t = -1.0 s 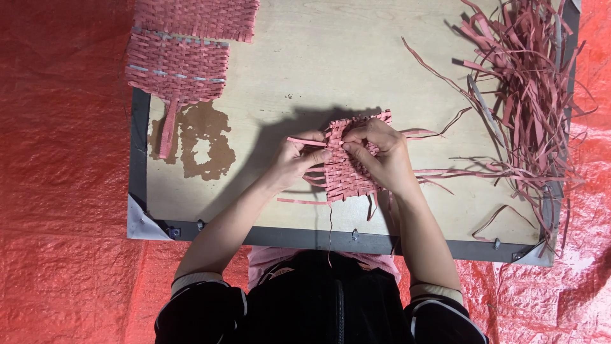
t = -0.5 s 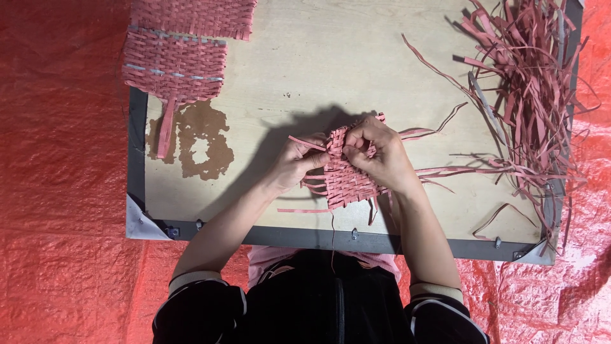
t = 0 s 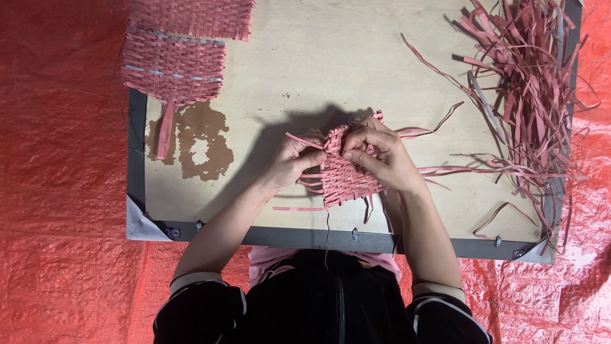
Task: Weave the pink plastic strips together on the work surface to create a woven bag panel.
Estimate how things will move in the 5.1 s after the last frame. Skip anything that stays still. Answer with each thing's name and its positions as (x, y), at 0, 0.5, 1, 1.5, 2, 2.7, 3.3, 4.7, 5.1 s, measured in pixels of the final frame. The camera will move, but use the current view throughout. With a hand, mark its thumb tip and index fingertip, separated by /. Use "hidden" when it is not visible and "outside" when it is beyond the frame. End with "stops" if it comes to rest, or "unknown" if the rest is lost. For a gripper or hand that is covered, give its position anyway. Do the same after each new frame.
pink woven panel with loose strip ends: (352, 162) (352, 163) (355, 162) (355, 163) (352, 161) (349, 153) (348, 153) (379, 122) (360, 106)
left hand: (328, 153)/(329, 155) (329, 156)/(331, 158) (323, 148)/(325, 148) (326, 149)/(329, 149) (323, 138)/(323, 147) (316, 130)/(316, 132) (318, 129)/(318, 126) (332, 149)/(337, 121) (294, 110)/(313, 96)
right hand: (344, 155)/(345, 152) (343, 162)/(347, 158) (347, 144)/(354, 123) (336, 150)/(347, 133) (333, 138)/(340, 122) (333, 131)/(342, 115) (329, 134)/(337, 115) (399, 92)/(423, 79) (399, 97)/(413, 77)

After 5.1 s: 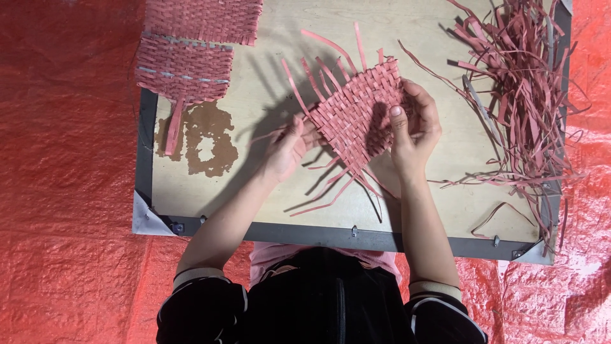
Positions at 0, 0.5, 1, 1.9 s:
pink woven panel with loose strip ends: (359, 115) (339, 102) (334, 103) (332, 94)
left hand: (296, 119)/(314, 106) (271, 103)/(295, 88) (271, 104)/(287, 90) (286, 107)/(279, 91)
right hand: (394, 106)/(408, 88) (368, 113)/(382, 86) (356, 119)/(368, 94) (370, 109)/(380, 90)

